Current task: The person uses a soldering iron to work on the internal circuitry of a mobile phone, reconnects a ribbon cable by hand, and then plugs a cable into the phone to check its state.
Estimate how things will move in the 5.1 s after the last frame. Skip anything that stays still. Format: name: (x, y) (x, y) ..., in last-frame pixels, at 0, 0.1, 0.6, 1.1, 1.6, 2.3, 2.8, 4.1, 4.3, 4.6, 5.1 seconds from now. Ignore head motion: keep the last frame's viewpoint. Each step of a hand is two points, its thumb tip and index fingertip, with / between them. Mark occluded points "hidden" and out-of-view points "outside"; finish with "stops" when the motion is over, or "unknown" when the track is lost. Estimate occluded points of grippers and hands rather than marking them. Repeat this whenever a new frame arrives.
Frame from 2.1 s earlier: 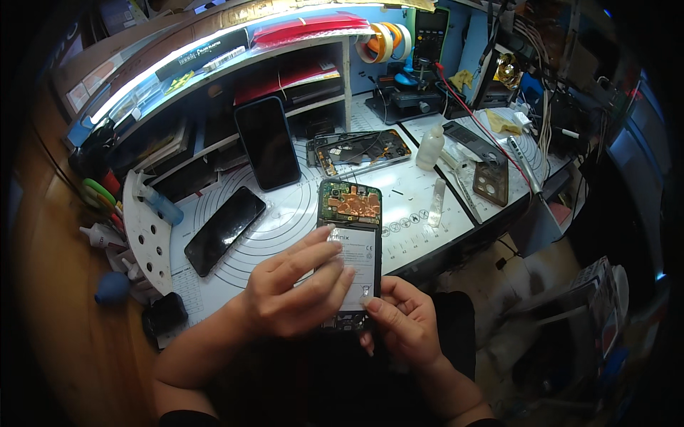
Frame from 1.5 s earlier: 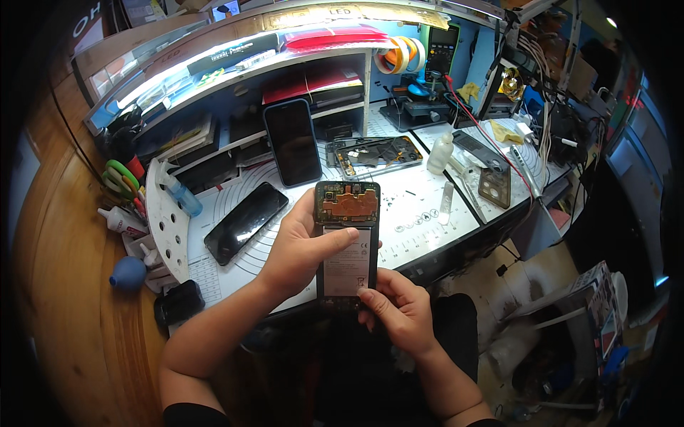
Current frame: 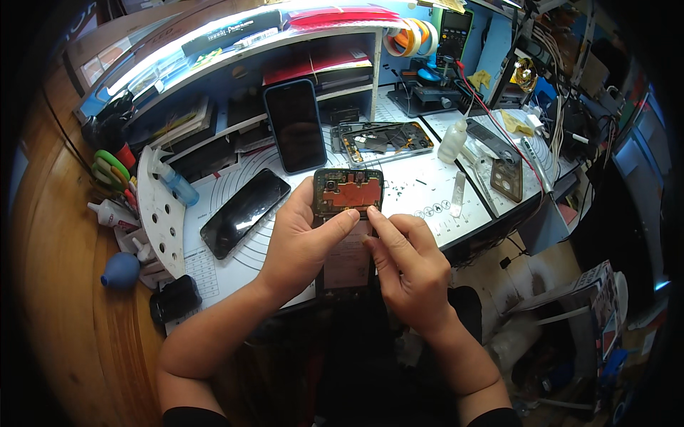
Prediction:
black Infinix phone with open back: (347, 233) (346, 233) (348, 234) (349, 236) (340, 227) (355, 227) (327, 249) (331, 258) stops
left hand: (355, 211)/(356, 187) (355, 211)/(354, 186) (356, 210)/(356, 187) (359, 215)/(356, 188) (342, 203)/(338, 175) (291, 168)/(354, 156) (323, 213)/(331, 183) (334, 210)/(332, 189) (336, 215)/(338, 189) (336, 212)/(335, 190) (335, 210)/(331, 191)
right hand: (374, 240)/(373, 209) (372, 240)/(372, 208) (374, 243)/(378, 212) (371, 243)/(374, 213) (367, 247)/(392, 207) (380, 272)/(350, 260) (359, 286)/(338, 275) (373, 259)/(358, 256) unknown

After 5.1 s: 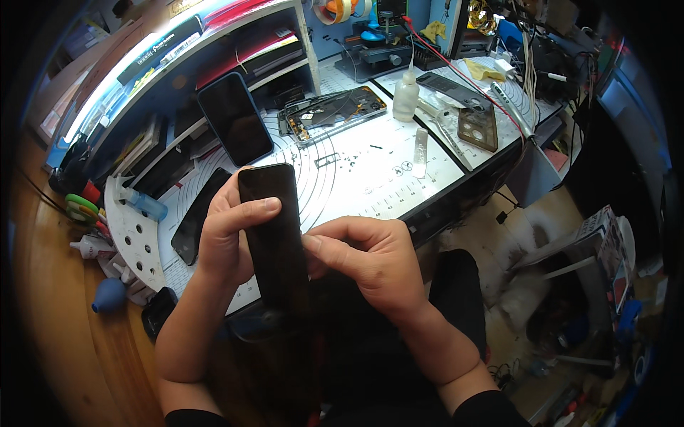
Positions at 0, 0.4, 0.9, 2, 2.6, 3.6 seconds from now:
black Infinix phone with open back: (276, 243) (256, 221) (268, 221) (263, 222) (267, 222) (269, 222)
left hand: (270, 197)/(268, 178) (250, 181)/(249, 166) (264, 180)/(261, 167) (258, 180)/(261, 169) (263, 180)/(263, 166) (265, 181)/(262, 168)
right hand: (313, 241)/(301, 242) (293, 207)/(286, 213) (307, 207)/(296, 210) (301, 209)/(292, 213) (307, 209)/(296, 210) (308, 208)/(297, 210)

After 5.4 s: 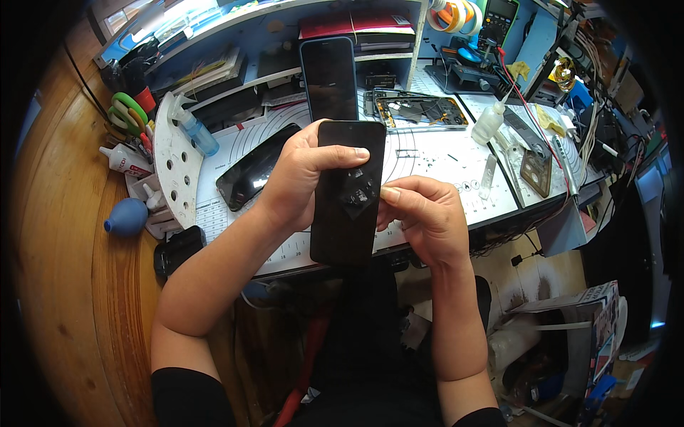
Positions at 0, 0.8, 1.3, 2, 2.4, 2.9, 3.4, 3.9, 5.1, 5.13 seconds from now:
black Infinix phone with open back: (347, 192) (340, 160) (338, 158) (344, 118) (290, 123) (238, 141) (290, 134) (247, 141) (365, 132) (367, 131)
left hand: (360, 151)/(360, 136) (340, 118)/(330, 99) (333, 120)/(323, 101) (336, 136)/(349, 120) (285, 132)/(293, 117) (230, 134)/(245, 124) (293, 137)/(290, 110) (241, 133)/(258, 122) (365, 144)/(375, 139) (366, 145)/(375, 140)

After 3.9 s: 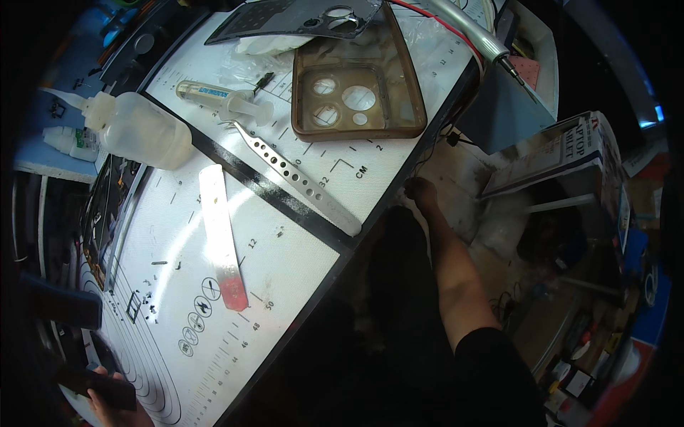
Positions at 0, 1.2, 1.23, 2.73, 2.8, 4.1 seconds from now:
black Infinix phone with open back: (96, 388) (96, 356) (95, 354) (101, 375) (101, 376) (109, 376)
white charging cable: hidden (280, 387) (275, 386) (202, 409) stops
left hand: (90, 393)/(84, 362) (106, 371)/(104, 348) (107, 371)/(105, 347) (142, 413)/(112, 363) (142, 413)/(112, 363) (150, 415)/(122, 364)
right hand: (408, 187)/(407, 182) (290, 390)/(289, 389) (286, 391)/(284, 388) (209, 418)/(207, 405) stops

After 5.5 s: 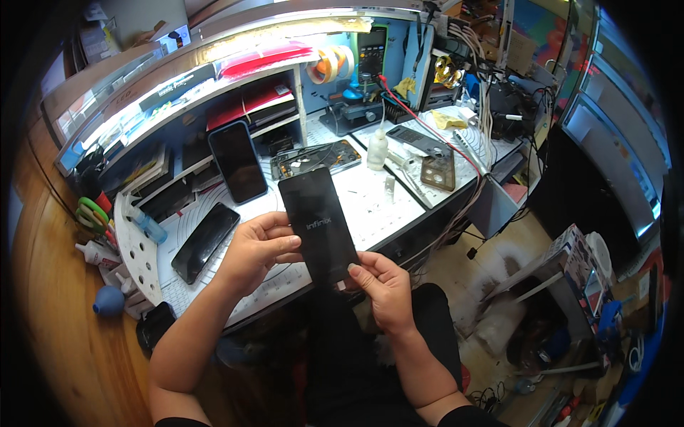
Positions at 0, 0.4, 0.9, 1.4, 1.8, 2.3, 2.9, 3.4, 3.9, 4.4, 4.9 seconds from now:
black Infinix phone with open back: (318, 227) (317, 230) (316, 229) (319, 228) (346, 222) (411, 210) (317, 205) (315, 207) (315, 209) (322, 212) (323, 217)
white charging cable: (341, 285) (338, 287) (336, 286) (341, 285) (359, 284) (417, 275) (356, 265) (351, 263) (350, 264) (354, 267) (355, 274)
left hand: (297, 240)/(303, 221) (294, 242)/(301, 224) (292, 242)/(300, 225) (295, 240)/(303, 221) (273, 217)/(277, 201) (264, 202)/(267, 178) (310, 237)/(309, 213) (310, 235)/(307, 209) (309, 235)/(305, 211) (319, 237)/(311, 211) (318, 243)/(311, 217)
right hand: (353, 267)/(346, 255) (351, 270)/(343, 257) (348, 272)/(343, 256) (355, 271)/(347, 251) (382, 264)/(371, 249) (434, 259)/(429, 242) (385, 256)/(385, 239) (426, 356)/(442, 332) (418, 343)/(439, 312) (427, 344)/(435, 317) (439, 369)/(433, 354)

